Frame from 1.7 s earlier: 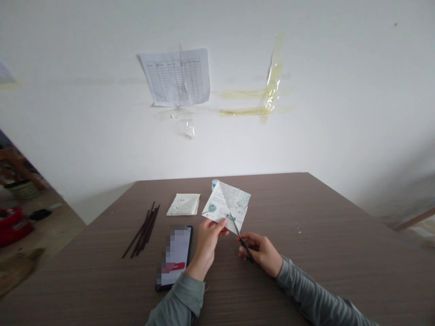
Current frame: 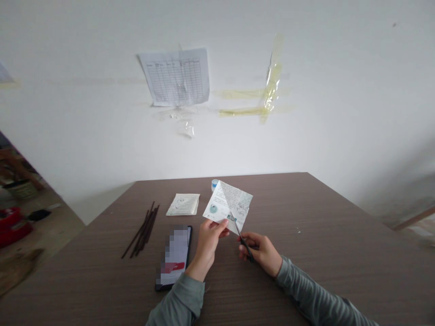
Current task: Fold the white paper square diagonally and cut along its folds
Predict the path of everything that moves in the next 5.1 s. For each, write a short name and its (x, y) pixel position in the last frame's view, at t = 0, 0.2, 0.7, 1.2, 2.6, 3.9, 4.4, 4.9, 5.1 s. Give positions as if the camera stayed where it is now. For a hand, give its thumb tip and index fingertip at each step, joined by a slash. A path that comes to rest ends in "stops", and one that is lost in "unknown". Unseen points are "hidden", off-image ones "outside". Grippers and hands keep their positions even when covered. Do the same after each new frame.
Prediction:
white printed paper square: (228, 206) (229, 206) (225, 205) (231, 209) (240, 212) (239, 214) (241, 210) (237, 215) (238, 215)
black-handled scissors: (241, 238) (241, 238) (242, 240) (261, 223) (267, 218) (262, 219) stops
left hand: (233, 218)/(225, 220) (233, 218)/(224, 220) (230, 216)/(222, 219) (230, 218)/(224, 219) (236, 228)/(230, 227) (235, 228)/(229, 229) (237, 224)/(232, 225) (241, 229)/(235, 228) (241, 230)/(236, 229)
right hand: (232, 249)/(237, 245) (232, 249)/(237, 246) (234, 251)/(238, 246) (254, 221)/(255, 217) (257, 217)/(262, 212) (253, 223)/(258, 217) (252, 223)/(259, 217) unknown

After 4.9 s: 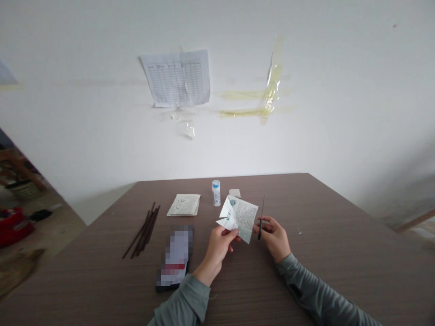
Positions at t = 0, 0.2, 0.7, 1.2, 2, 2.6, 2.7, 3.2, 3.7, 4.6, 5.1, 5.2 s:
white printed paper square: (239, 216) (240, 216) (241, 214) (230, 208) (220, 202) stops
black-handled scissors: (262, 221) (262, 222) (261, 222) (259, 229) (247, 242) stops
left hand: (242, 230)/(237, 229) (243, 232)/(238, 230) (244, 234)/(240, 230) (234, 225)/(230, 224) (228, 217)/(221, 220) stops

